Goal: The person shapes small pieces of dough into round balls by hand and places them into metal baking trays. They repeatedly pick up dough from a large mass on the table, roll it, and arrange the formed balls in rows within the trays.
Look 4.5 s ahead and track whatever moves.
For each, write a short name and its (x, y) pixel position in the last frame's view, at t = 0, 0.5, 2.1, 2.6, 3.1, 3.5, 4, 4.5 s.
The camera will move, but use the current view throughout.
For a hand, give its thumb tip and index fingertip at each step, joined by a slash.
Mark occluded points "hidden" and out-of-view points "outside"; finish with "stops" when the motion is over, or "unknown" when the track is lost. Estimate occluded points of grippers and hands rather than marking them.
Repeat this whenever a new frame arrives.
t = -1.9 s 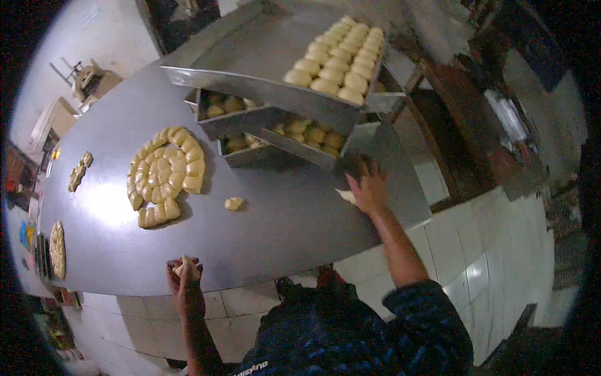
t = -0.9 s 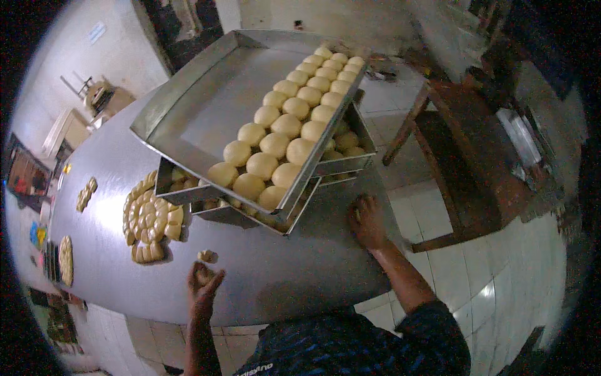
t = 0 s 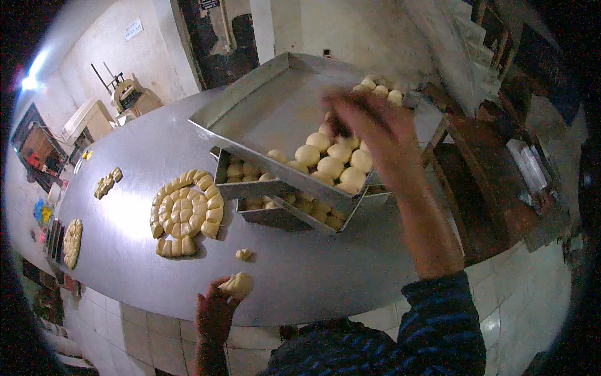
dough ball: (237, 286) (360, 272) (398, 55) (289, 146) stops
left hand: (200, 292)/(228, 277) (245, 296)/(254, 280) (268, 151)/(269, 135) (139, 291)/(137, 283) (114, 336)/(114, 333) (88, 274)/(88, 272) (96, 199)/(94, 199) (107, 181)/(110, 177)
right hand: (312, 145)/(299, 132) (363, 267)/(368, 253) (388, 69)/(390, 50) (303, 77)/(276, 63) (148, 262)/(144, 252) (136, 213)/(137, 201) (135, 180)/(143, 170) (105, 180)/(110, 175)

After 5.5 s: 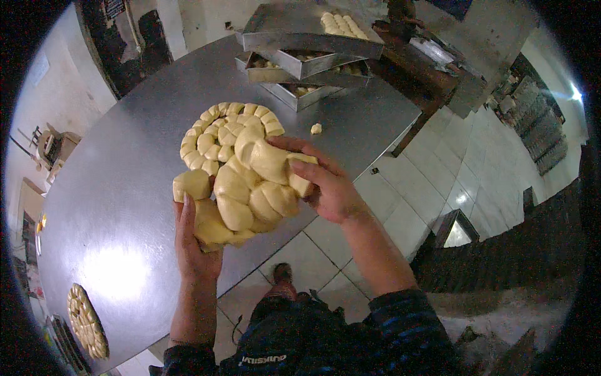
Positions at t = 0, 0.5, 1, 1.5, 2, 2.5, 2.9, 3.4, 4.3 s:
small cluster of cut dough pieces: (246, 188) (263, 192) stops
small dough scrap: (316, 129) (316, 132) (304, 128) stops
dough ball: hidden (308, 162) (308, 162) (363, 110) (361, 139) (359, 86) (355, 42) outside (326, 34)
dough ball: hidden (190, 223) (137, 282) (301, 164) (251, 271) (269, 217) (282, 176) (319, 166) (361, 119)
dough ball: hidden hidden (161, 270) (330, 152) stops
dough ball: hidden (216, 232) (175, 255) (344, 149) stops
left hand: (191, 199)/(197, 183) (189, 214)/(182, 210) (143, 265)/(138, 261) (310, 148)/(307, 143) (265, 245)/(254, 245) (307, 184)/(284, 179) (315, 137)/(306, 138) (348, 126)/(339, 126) (333, 169)/(324, 150)
right hand: (295, 163)/(276, 144) (316, 128)/(315, 121) (310, 144)/(301, 137) (363, 110)/(354, 103) (354, 132)/(353, 121) (367, 110)/(371, 107) (376, 116)/(373, 107) (346, 1)/outside (362, 118)/(360, 109)

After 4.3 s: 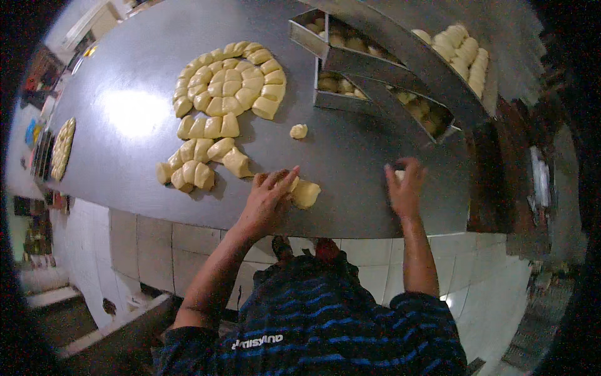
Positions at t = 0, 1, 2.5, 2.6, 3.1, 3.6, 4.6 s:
dough ball: (399, 176) hidden (428, 37) stops
dough ball: (290, 186) (302, 173) (411, 178) (416, 178) (439, 178) (431, 187) hidden
dough ball: (306, 194) (337, 178) (191, 215) (205, 211) (254, 174) (319, 173) (384, 209)
left hand: (285, 202)/(293, 175) (317, 182)/(308, 161) (196, 213)/(188, 203) (215, 205)/(203, 191) (264, 171)/(256, 160) (326, 183)/(316, 158) (316, 203)/(321, 193)
right hand: (393, 177)/(403, 166) (429, 185)/(433, 177) (410, 169)/(417, 167) (404, 173)/(411, 169) (431, 172)/(438, 166) (433, 184)/(440, 172) (392, 203)/(383, 187)

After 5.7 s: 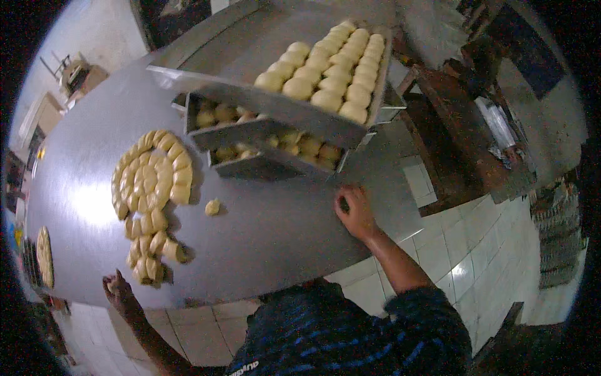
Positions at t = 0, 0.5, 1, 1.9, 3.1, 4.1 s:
small cluster of cut dough pieces: (153, 257) (153, 257) (153, 257) (153, 257) (172, 267) (146, 282)
dough ball: (344, 203) (414, 138) (311, 41) (311, 41) (311, 41) hidden
dough ball: hidden (150, 263) (201, 257) hidden outside hidden
left hand: (113, 275)/(105, 267) (155, 259)/(146, 247) (202, 255)/(197, 244) (152, 256)/(140, 253) (178, 300)/(171, 299) (165, 291)/(139, 268)
right hand: (345, 190)/(352, 179) (423, 132)/(416, 120) (349, 6)/(341, 4) (352, 200)/(360, 192) outside (173, 282)/(158, 252)

